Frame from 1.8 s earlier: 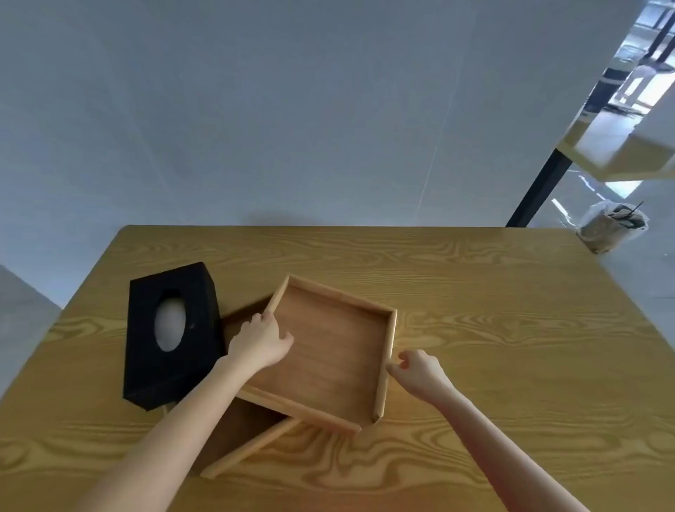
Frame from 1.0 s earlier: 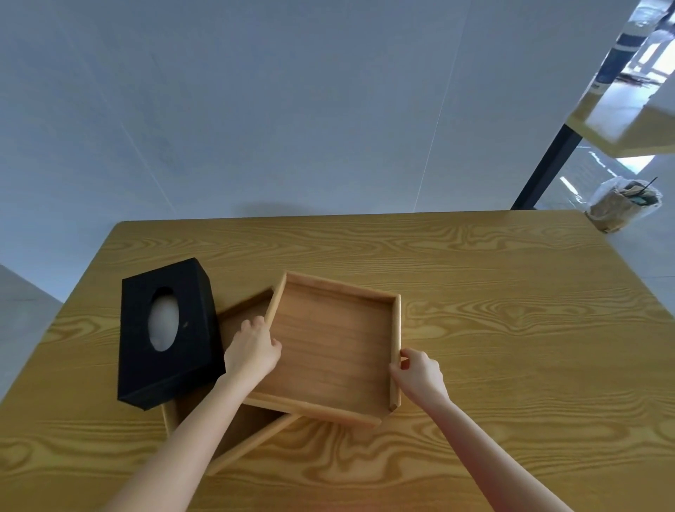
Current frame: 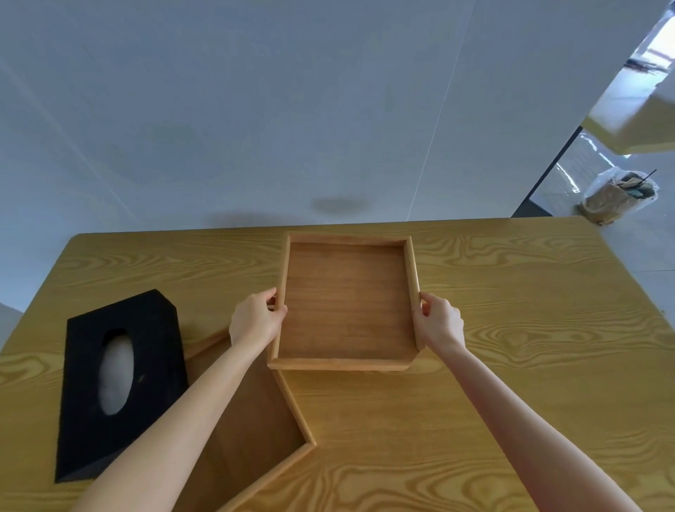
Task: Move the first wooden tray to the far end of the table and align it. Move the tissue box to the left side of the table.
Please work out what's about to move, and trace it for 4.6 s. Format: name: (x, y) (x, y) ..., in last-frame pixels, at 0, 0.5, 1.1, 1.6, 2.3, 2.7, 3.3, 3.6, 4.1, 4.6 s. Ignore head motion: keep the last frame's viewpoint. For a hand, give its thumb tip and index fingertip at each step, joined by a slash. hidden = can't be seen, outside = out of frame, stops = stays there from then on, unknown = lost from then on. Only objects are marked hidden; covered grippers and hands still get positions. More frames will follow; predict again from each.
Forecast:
square wooden tray: (347, 303) (342, 296) (342, 293) (343, 279) (342, 263) stops
left hand: (283, 300)/(272, 282) (287, 296)/(275, 282) (336, 341)/(326, 307) (332, 327)/(331, 301) (332, 309)/(332, 285) (316, 319)/(312, 281) (243, 334)/(232, 288) (174, 340)/(166, 294) (115, 351)/(108, 304) (113, 345)/(102, 302)
right hand: (418, 299)/(415, 292) (403, 286)/(402, 281) (360, 342)/(362, 307) (365, 335)/(359, 318) (362, 309)/(356, 287) (340, 313)/(341, 282) (268, 344)/(280, 308) (202, 366)/(224, 330) (143, 384)/(181, 357) (142, 375)/(175, 372)

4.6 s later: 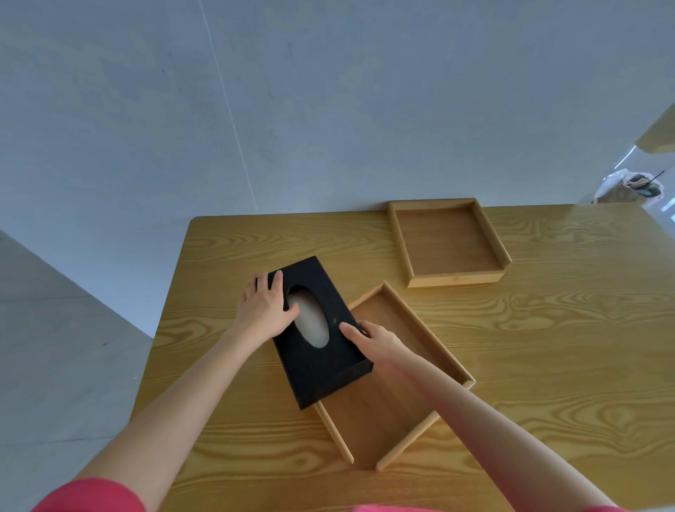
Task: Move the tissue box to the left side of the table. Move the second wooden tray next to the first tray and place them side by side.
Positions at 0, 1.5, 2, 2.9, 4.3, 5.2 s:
square wooden tray: (382, 375) (382, 375) (382, 375) (374, 372) (393, 376) (365, 277)
black tissue box: (314, 329) (240, 328) (231, 345) stops
left hand: (297, 300)/(277, 266) (224, 285)/(210, 261) (217, 305)/(206, 281) (323, 315)/(315, 294) (323, 360)/(316, 348) (306, 293)/(291, 276)
right hand: (340, 320)/(346, 324) (270, 336)/(281, 348) (267, 359)/(273, 368) (410, 327)/(410, 310) (450, 395)/(465, 376) (424, 267)/(426, 246)

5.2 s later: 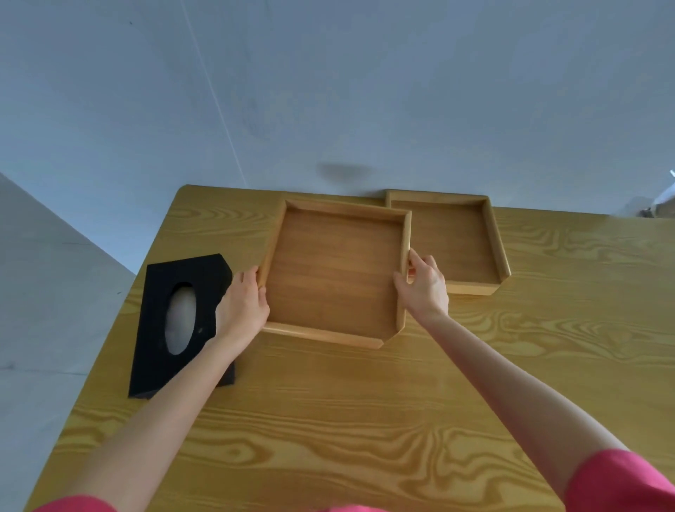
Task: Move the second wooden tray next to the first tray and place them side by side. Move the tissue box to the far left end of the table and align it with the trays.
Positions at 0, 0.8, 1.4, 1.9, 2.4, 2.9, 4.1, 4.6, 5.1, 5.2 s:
square wooden tray: (333, 272) (328, 239) (325, 238) (330, 231) stops
black tissue box: (184, 324) (184, 324) (184, 324) (184, 324) (184, 324) (184, 324) (243, 328) stops
left hand: (262, 283)/(252, 262) (270, 249)/(262, 236) (330, 280)/(309, 254) (323, 273)/(314, 247) (321, 274)/(310, 248) (228, 277)/(227, 246) (214, 306)/(193, 287) (211, 328)/(193, 287) (207, 358)/(187, 294) (206, 360)/(187, 296)
right hand: (397, 270)/(407, 247) (377, 228)/(381, 212) (342, 283)/(349, 253) (348, 273)/(354, 248) (343, 277)/(347, 248) (257, 307)/(275, 283) (258, 312)/(259, 279) (272, 337)/(309, 289) (275, 385)/(315, 317) (275, 386)/(316, 317)

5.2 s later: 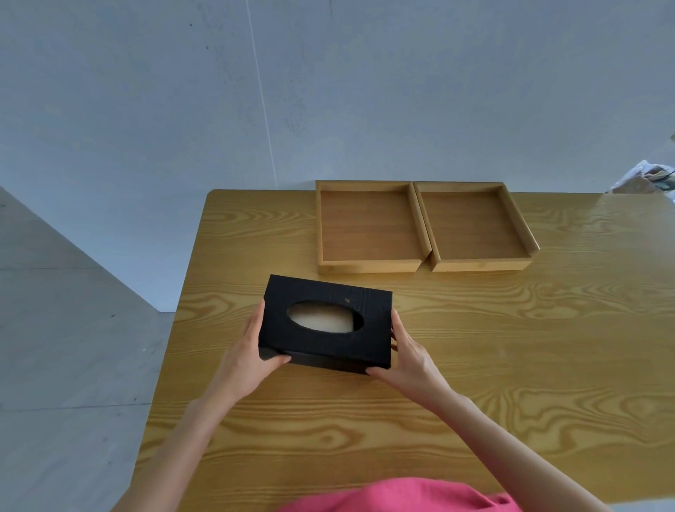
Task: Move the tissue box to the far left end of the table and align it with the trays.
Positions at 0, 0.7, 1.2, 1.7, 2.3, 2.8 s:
black tissue box: (325, 322) (269, 238) (252, 228) (255, 234) (255, 218) (249, 190)
left hand: (291, 354)/(261, 293) (238, 274)/(196, 217) (227, 259)/(192, 214) (238, 267)/(211, 221) (256, 264)/(233, 220) (248, 224)/(228, 181)
right hand: (366, 370)/(392, 300) (319, 275)/(339, 212) (296, 254)/(309, 205) (292, 259)/(293, 217) (281, 239)/(287, 200) (272, 213)/(279, 177)

